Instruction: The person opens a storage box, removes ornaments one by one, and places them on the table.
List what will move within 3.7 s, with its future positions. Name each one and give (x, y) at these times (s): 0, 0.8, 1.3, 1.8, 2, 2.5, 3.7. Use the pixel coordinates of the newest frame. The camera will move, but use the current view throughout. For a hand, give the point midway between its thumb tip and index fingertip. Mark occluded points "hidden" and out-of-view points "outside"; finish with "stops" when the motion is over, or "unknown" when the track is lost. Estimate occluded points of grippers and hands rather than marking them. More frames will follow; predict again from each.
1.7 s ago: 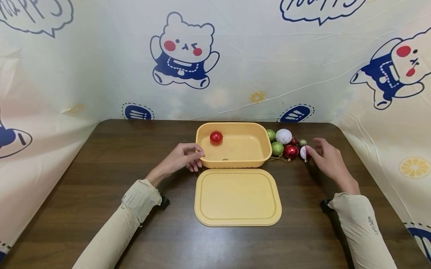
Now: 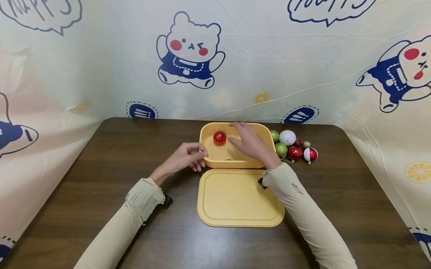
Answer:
shiny red ball ornament: (220, 138) (221, 140) (223, 141) (228, 139) (233, 138) (248, 138) (300, 136)
right hand: (222, 131) (211, 142) (212, 141) (218, 138) (223, 136) (238, 137) (292, 134)

